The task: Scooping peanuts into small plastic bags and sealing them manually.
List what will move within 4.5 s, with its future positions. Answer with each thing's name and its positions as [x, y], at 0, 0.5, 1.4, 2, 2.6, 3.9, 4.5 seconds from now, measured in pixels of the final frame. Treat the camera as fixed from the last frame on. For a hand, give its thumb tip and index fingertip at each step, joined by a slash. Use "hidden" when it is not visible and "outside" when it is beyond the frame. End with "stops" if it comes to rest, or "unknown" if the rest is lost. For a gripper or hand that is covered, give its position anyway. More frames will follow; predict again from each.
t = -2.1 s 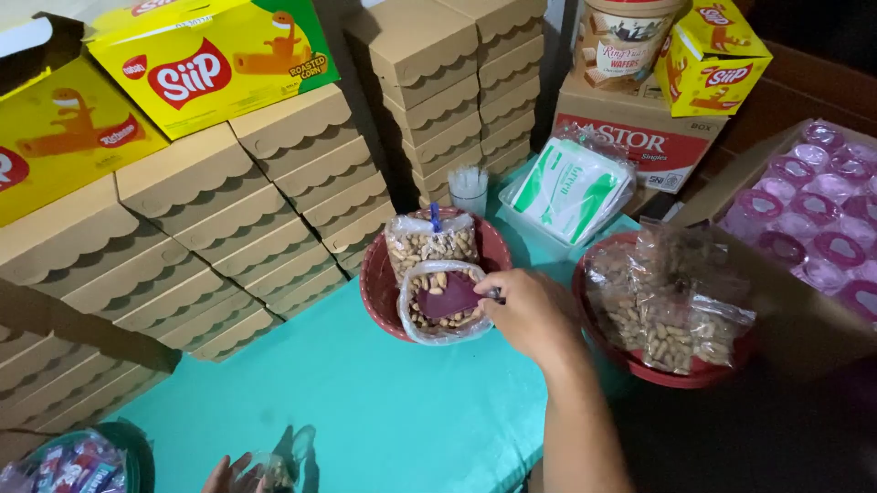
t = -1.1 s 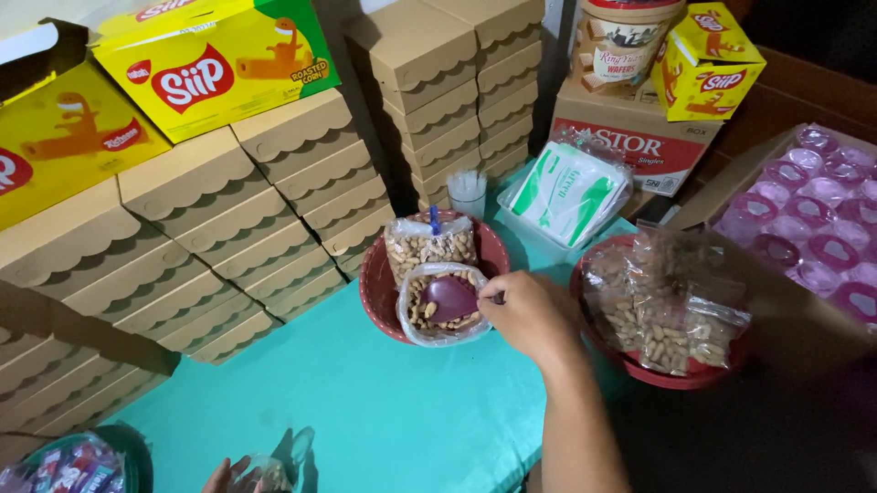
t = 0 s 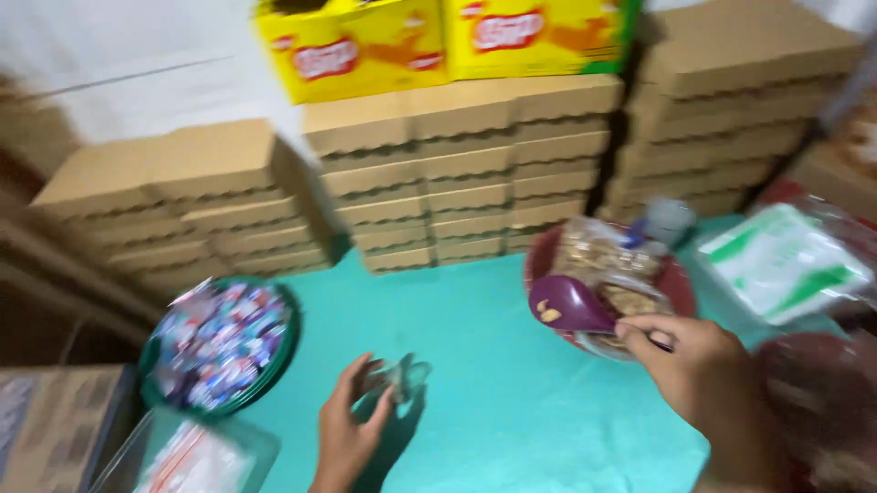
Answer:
purple plastic spoon: [582, 312] [416, 344] [444, 325] [635, 297] [643, 332] [633, 330] [502, 328]
small clear zip bag of peanuts: [388, 379] [372, 382] [376, 384] [384, 381] [364, 385] stops
left hand: [393, 393]/[371, 356] [384, 393]/[361, 351] [392, 396]/[372, 357] [401, 391]/[366, 350] [376, 386]/[342, 352] [379, 393]/[357, 366] [384, 399]/[362, 360]
right hand: [623, 332]/[625, 329] [446, 366]/[447, 347] [478, 355]/[471, 337] [681, 328]/[668, 321] [684, 341]/[673, 342] [671, 346]/[670, 348] [538, 347]/[539, 339]

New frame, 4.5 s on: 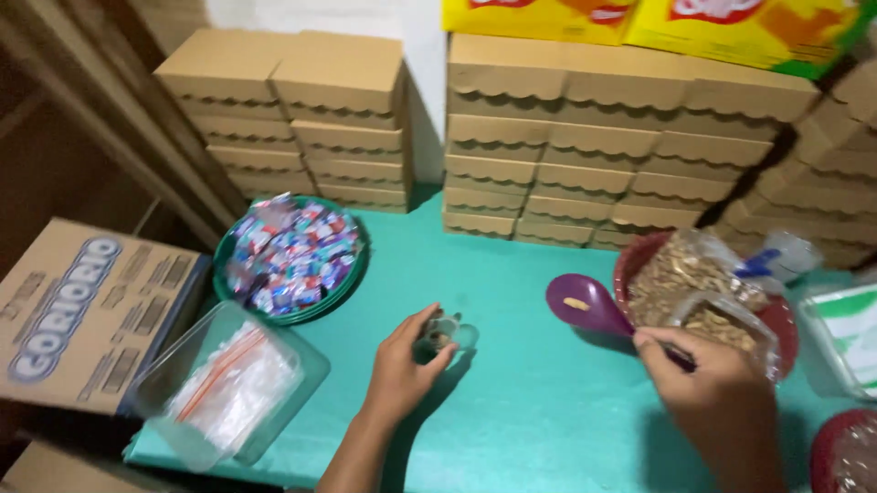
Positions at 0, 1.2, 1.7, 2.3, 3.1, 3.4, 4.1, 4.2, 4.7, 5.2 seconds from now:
purple plastic spoon: [603, 314] [510, 300] [766, 329] [707, 347] [749, 349] [733, 349] [728, 346] [729, 343] [743, 337] [746, 340]
left hand: [453, 349]/[439, 306] [452, 348]/[437, 306] [448, 343]/[432, 306] [458, 353]/[434, 312] [455, 353]/[436, 313] [442, 356]/[431, 313] [436, 356]/[426, 310] [433, 355]/[424, 309] [436, 354]/[425, 310] [440, 357]/[430, 311]
right hand: [643, 342]/[641, 335] [538, 335]/[539, 317] [795, 372]/[789, 347] [734, 378]/[724, 363] [777, 381]/[768, 364] [749, 380]/[749, 358] [770, 368]/[746, 364] [766, 366]/[747, 361] [775, 360]/[760, 359] [777, 367]/[764, 358]

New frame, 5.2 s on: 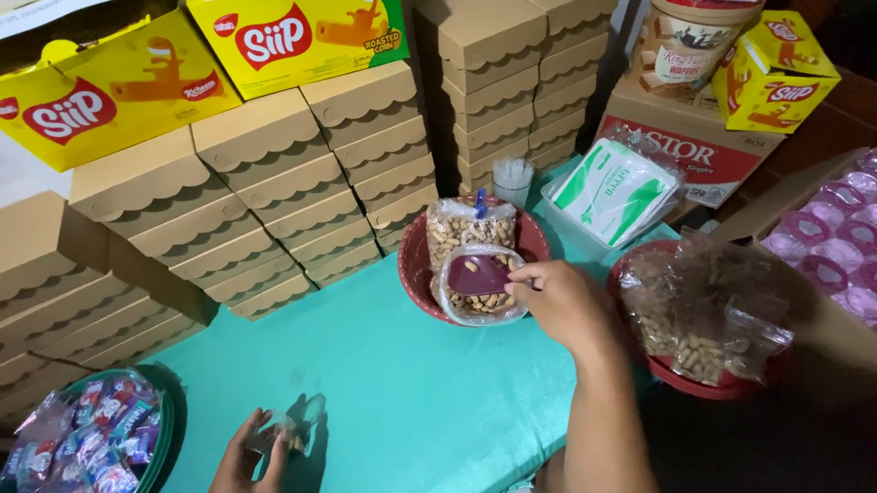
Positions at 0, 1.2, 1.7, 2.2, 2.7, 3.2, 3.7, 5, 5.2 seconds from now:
purple plastic spoon: [486, 277] [284, 409] [359, 342] [502, 290] [487, 285] [498, 285] [491, 285] [413, 304] [347, 348]
small clear zip bag of peanuts: [279, 434] [252, 447] [269, 437] [272, 434] [281, 433] [279, 432] [279, 432] [275, 431] [268, 441]
left hand: [289, 449]/[260, 411] [278, 445]/[233, 411] [291, 439]/[251, 407] [292, 439]/[245, 409] [298, 444]/[253, 408] [292, 441]/[253, 405] [299, 445]/[252, 410] stops
right hand: [510, 286]/[509, 280] [309, 422]/[305, 397] [388, 359]/[389, 345] [530, 295]/[532, 300] [511, 288]/[512, 294] [525, 286]/[525, 290] [513, 288]/[513, 296] [441, 317]/[444, 307] [370, 360]/[376, 346]

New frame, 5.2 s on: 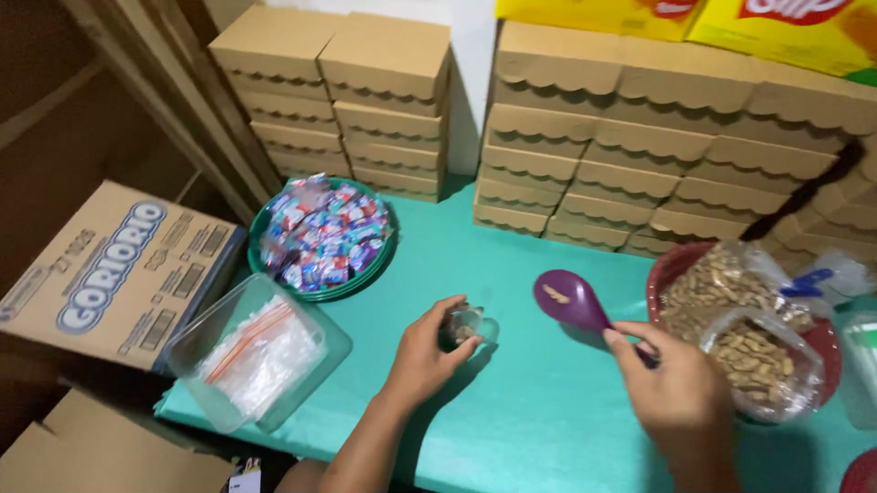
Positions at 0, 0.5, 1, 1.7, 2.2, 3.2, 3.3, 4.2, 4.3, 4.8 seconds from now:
purple plastic spoon: [585, 310] [491, 314] [522, 309] [817, 355] [777, 352] [769, 372] stops
small clear zip bag of peanuts: [465, 327] [456, 328] [462, 327] [465, 325] [466, 326] [462, 329] [465, 331] [478, 339] [478, 344] [484, 350]
left hand: [478, 341]/[467, 300] [473, 341]/[457, 295] [474, 342]/[460, 295] [479, 340]/[461, 298] [478, 342]/[461, 299] [476, 341]/[460, 299] [479, 342]/[462, 301] [485, 340]/[483, 330] [481, 341]/[482, 331] [474, 330]/[484, 339]
right hand: [611, 338]/[613, 329] [515, 340]/[518, 320] [551, 344]/[550, 328] [844, 399]/[845, 386] [818, 405]/[793, 388] [543, 341]/[538, 328] [498, 355]/[493, 339] [489, 345]/[495, 327] [487, 344]/[488, 330] [493, 352]/[486, 342]

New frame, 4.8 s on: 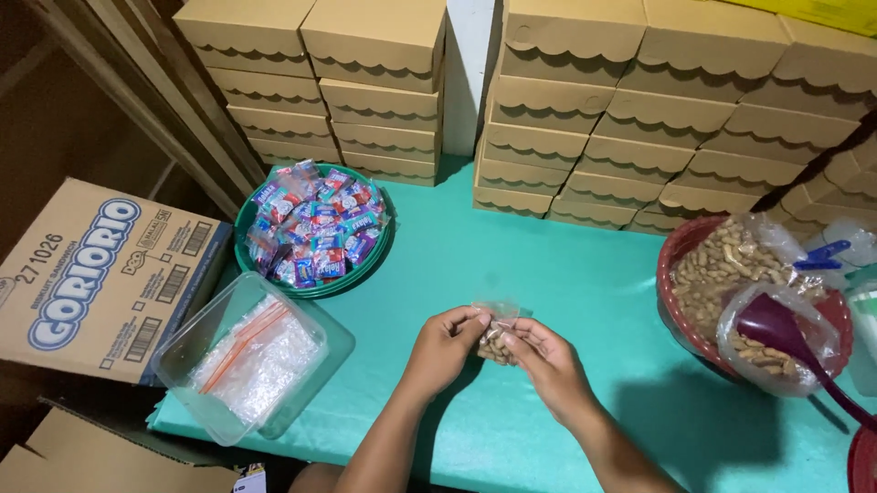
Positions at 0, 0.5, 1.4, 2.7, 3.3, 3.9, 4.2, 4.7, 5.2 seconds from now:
small clear zip bag of peanuts: [497, 336] [500, 339] [503, 344] [507, 362] [503, 351] [499, 342] [496, 337] [505, 345] [502, 339]
left hand: [487, 316]/[498, 325] [491, 318]/[499, 324] [488, 313]/[491, 326] [501, 325]/[504, 339] [488, 313]/[493, 327] [480, 307]/[487, 323] [475, 303]/[482, 317] [508, 327]/[506, 335] [491, 314]/[472, 283]
right hand: [507, 337]/[498, 327] [506, 330]/[501, 314] [510, 327]/[501, 324] [505, 335]/[503, 340] [515, 329]/[516, 332] [521, 324]/[518, 325] [526, 320]/[520, 324] [509, 339]/[500, 324] [511, 333]/[503, 324]

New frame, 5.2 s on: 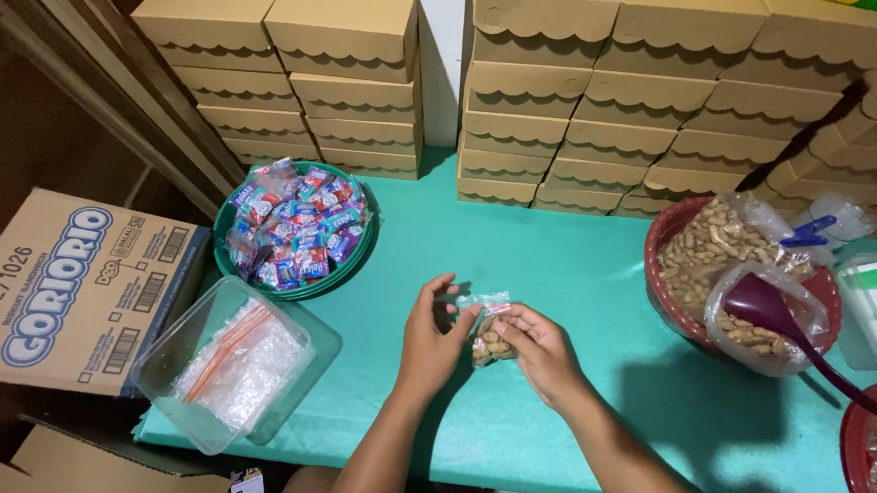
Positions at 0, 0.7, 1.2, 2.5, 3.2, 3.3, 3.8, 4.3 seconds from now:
small clear zip bag of peanuts: [489, 331] [493, 346] [490, 355] [503, 336] [485, 304] [484, 302] [490, 302] [485, 307]
left hand: [476, 307]/[456, 276] [487, 322]/[488, 325] [486, 329]/[490, 335] [500, 331]/[490, 327] [487, 322]/[487, 312] [484, 323]/[485, 311] [481, 315]/[489, 318] [485, 318]/[493, 316]
right hand: [499, 325]/[490, 316] [503, 317]/[496, 323] [497, 323]/[488, 324] [525, 303]/[518, 307] [495, 328]/[495, 300] [495, 326]/[498, 296] [494, 324]/[489, 302] [490, 325]/[485, 312]

